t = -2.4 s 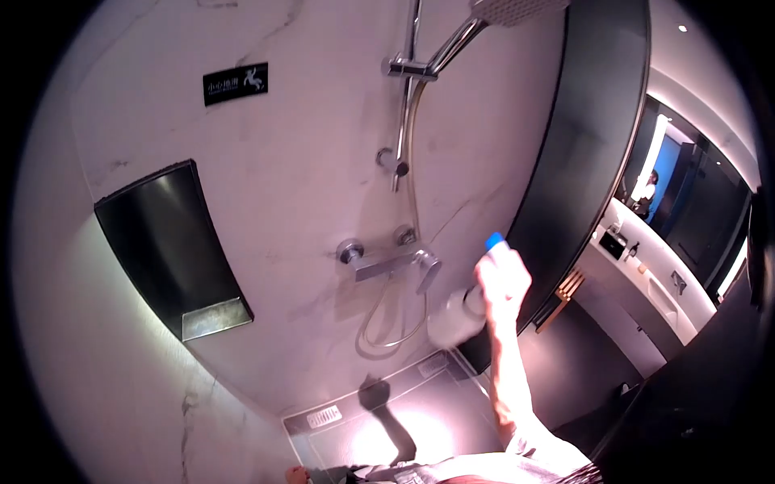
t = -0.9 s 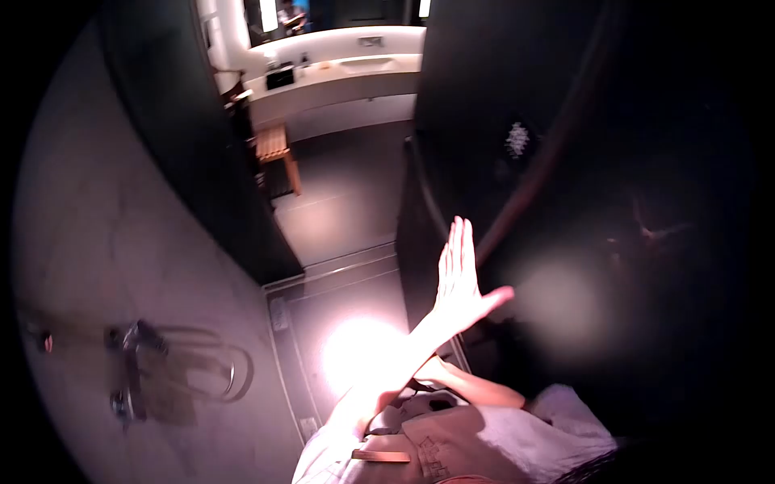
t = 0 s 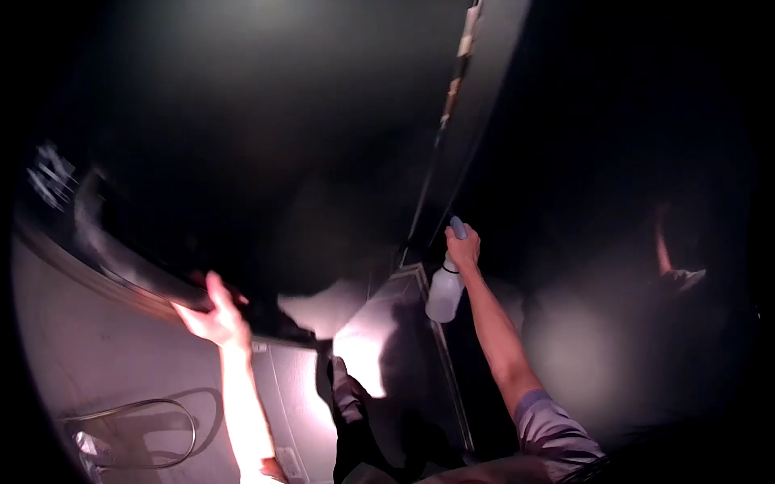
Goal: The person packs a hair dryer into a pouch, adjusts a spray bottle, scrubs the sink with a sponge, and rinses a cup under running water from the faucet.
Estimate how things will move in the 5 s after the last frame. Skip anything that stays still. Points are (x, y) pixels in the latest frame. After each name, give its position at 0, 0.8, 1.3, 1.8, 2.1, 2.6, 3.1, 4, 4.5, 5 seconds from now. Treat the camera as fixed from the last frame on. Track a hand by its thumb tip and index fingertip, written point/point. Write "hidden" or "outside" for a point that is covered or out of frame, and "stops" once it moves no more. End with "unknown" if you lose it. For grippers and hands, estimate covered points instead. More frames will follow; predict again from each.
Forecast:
translucent white spray bottle: (444, 292) (265, 309) (356, 294) (385, 277) (383, 271) (375, 297) (382, 312) (373, 307) (370, 305) (367, 310)
blue and grey trigger spray head: (458, 230) (265, 290) (343, 286) (425, 333) (422, 328) (424, 309) (400, 307) (393, 317) (383, 315) (376, 297)
dark glass shower door: (266, 163) (318, 217) stops
left hand: (207, 274)/(172, 266) (134, 211)/(117, 207) (322, 324)/(310, 304) (393, 286)/(402, 279) (381, 276)/(395, 270) (371, 305)/(380, 290) (378, 321)/(387, 305) (377, 316)/(384, 304) (368, 313)/(380, 304) (364, 319)/(375, 304)
right hand: (447, 226)/(454, 229) (261, 291)/(265, 288) (335, 284)/(338, 283) (421, 327)/(425, 329) (417, 323)/(421, 323) (422, 304)/(426, 299) (394, 304)/(399, 295) (383, 319)/(394, 319) (387, 316)/(382, 307) (364, 310)/(374, 298)

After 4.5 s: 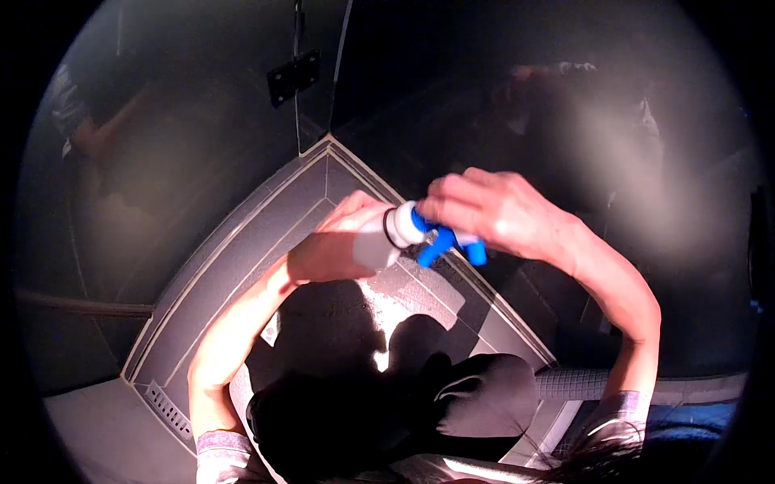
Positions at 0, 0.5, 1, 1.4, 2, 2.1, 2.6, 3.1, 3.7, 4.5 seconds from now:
translucent white spray bottle: (371, 238) (391, 252) (426, 315) (412, 306) (462, 359) (471, 359) (460, 350) (455, 312) (434, 270) (433, 303)
blue and grey trigger spray head: (453, 232) (435, 168) (451, 158) (465, 152) (546, 126) (561, 117) (555, 124) (562, 95) (569, 126) (474, 201)
left hand: (377, 264)/(398, 216) (398, 283)/(404, 217) (436, 347)/(446, 255) (414, 322)/(448, 254) (433, 373)/(513, 282) (450, 381)/(520, 284) (449, 393)/(507, 294) (463, 360)/(473, 235) (463, 285)/(432, 169) (426, 329)/(412, 231)
right hand: (460, 230)/(434, 209) (422, 251)/(415, 184) (480, 187)/(427, 193) (479, 169)/(452, 184) (548, 186)/(497, 163) (583, 182)/(513, 148) (566, 211)/(530, 139) (595, 202)/(534, 138) (579, 211)/(522, 114) (445, 218)/(432, 203)

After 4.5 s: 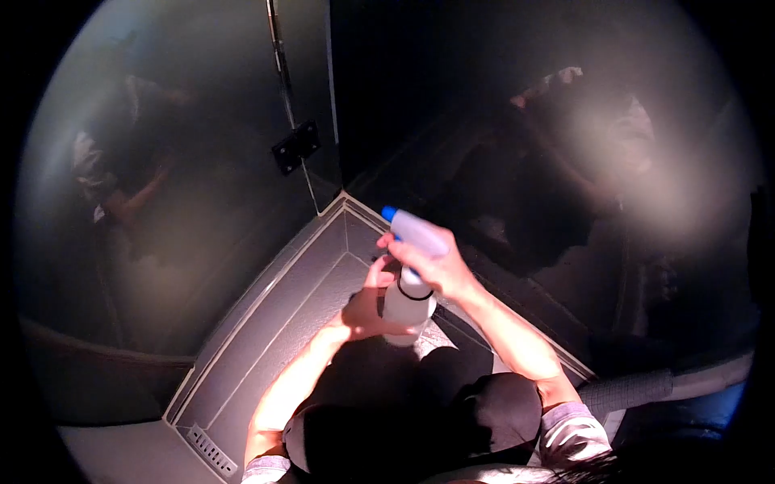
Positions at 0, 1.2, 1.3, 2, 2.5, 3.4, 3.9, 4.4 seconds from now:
translucent white spray bottle: (407, 310) (503, 349) (506, 348) (523, 356) (525, 356) (533, 392) (552, 414) (602, 424)
blue and grey trigger spray head: (415, 232) (556, 320) (557, 323) (574, 383) (570, 352) (559, 361) (571, 383) (621, 432)
left hand: (410, 333)/(394, 262) (505, 369)/(516, 337) (511, 366)/(523, 336) (534, 370)/(548, 353) (530, 375)/(548, 342) (515, 410)/(530, 391) (510, 401)/(516, 384) (598, 397)/(609, 376)
right hand: (393, 247)/(389, 239) (542, 342)/(545, 323) (541, 345)/(549, 328) (577, 363)/(580, 362) (562, 361)/(570, 350) (544, 362)/(548, 352) (570, 375)/(568, 380) (622, 418)/(617, 421)

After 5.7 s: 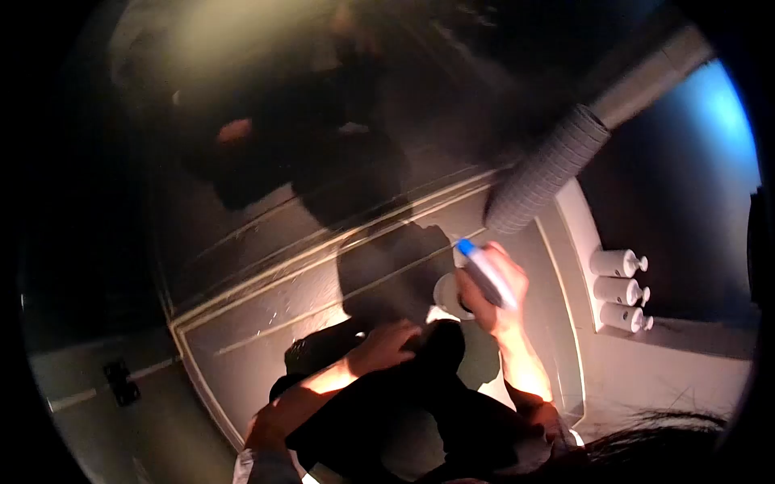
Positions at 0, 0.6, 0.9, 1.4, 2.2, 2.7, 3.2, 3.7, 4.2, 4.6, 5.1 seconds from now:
translucent white spray bottle: (454, 294) (214, 384) (144, 424) hidden hidden hidden hidden hidden hidden hidden hidden
blue and grey trigger spray head: (487, 273) (182, 361) (88, 401) hidden hidden hidden hidden hidden hidden hidden hidden
left hand: (412, 356)/(419, 331) (247, 391)/(199, 356) (188, 423)/(152, 391) unknown
right hand: (454, 275)/(466, 265) (181, 379)/(178, 369) (102, 422)/(95, 409) unknown

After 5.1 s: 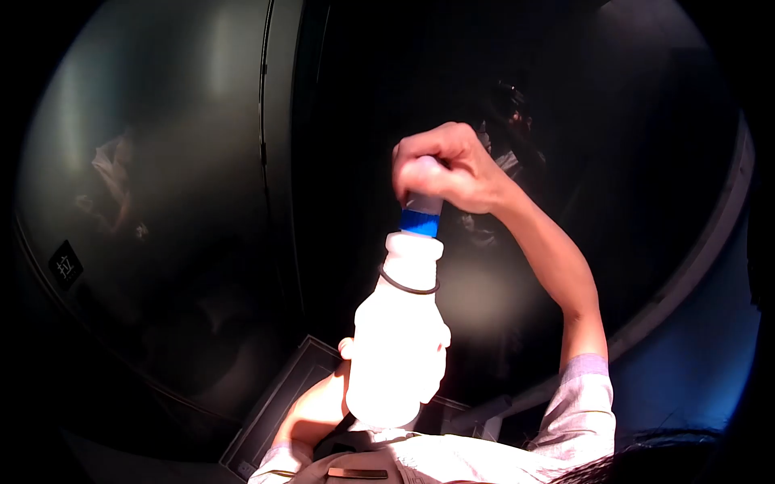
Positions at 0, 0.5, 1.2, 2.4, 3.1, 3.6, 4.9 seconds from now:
translucent white spray bottle: (397, 342) (411, 333) (412, 316) (447, 290) (416, 348) (437, 376) (452, 203)
blue and grey trigger spray head: (423, 194) (443, 196) (450, 258) (507, 241) (437, 241) (396, 329) (484, 159)
left hand: (369, 346)/(422, 330) (406, 360)/(432, 314) (418, 344)/(401, 297) (448, 321)/(412, 286) (399, 418)/(361, 418) (430, 469)/(410, 482) (301, 435)/(272, 433)
right hand: (394, 177)/(408, 193) (409, 174)/(435, 197) (426, 264)/(424, 252) (483, 246)/(482, 231) (418, 249)/(408, 260) (393, 346)/(383, 342) (471, 158)/(465, 161)

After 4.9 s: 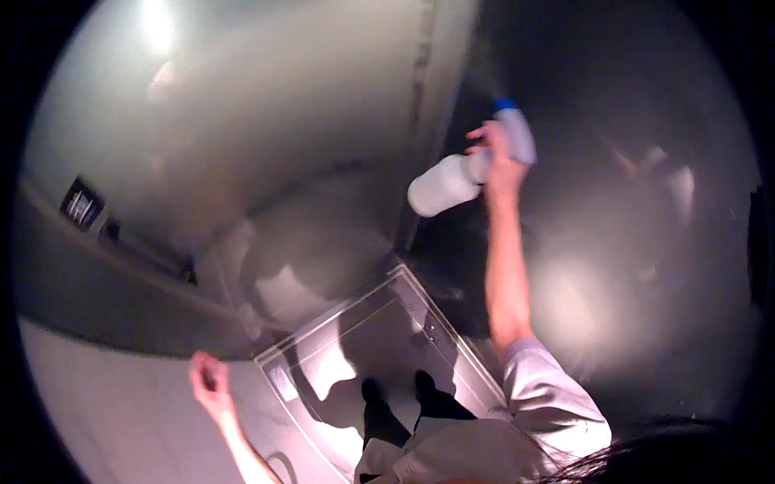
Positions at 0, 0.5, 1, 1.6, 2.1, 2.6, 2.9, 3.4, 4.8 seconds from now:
translucent white spray bottle: (444, 185) (599, 361) (555, 361) (483, 407) (478, 443) (372, 322) (329, 208) (340, 135) hidden
blue and grey trigger spray head: (512, 133) (650, 356) (595, 315) (548, 386) (519, 419) (371, 297) (335, 187) (352, 113) hidden
dark glass shower door: (248, 163) (248, 163) (239, 172) (518, 249) (518, 249) (518, 249) (518, 249) (518, 249) hidden
left hand: (219, 366)/(201, 356) (172, 242)/(170, 249) (391, 424)/(379, 424) (352, 385)/(353, 371) (259, 406)/(255, 401) (251, 288)/(251, 284) (234, 204)/(234, 202) (243, 140)/(243, 138) (287, 75)/(278, 69)
right hand: (490, 127)/(483, 129) (646, 340)/(646, 341) (588, 320)/(591, 307) (500, 364)/(506, 357) (513, 410)/(515, 418) (358, 295)/(364, 291) (322, 184)/(330, 177) (340, 110)/(347, 112) (297, 68)/(294, 67)

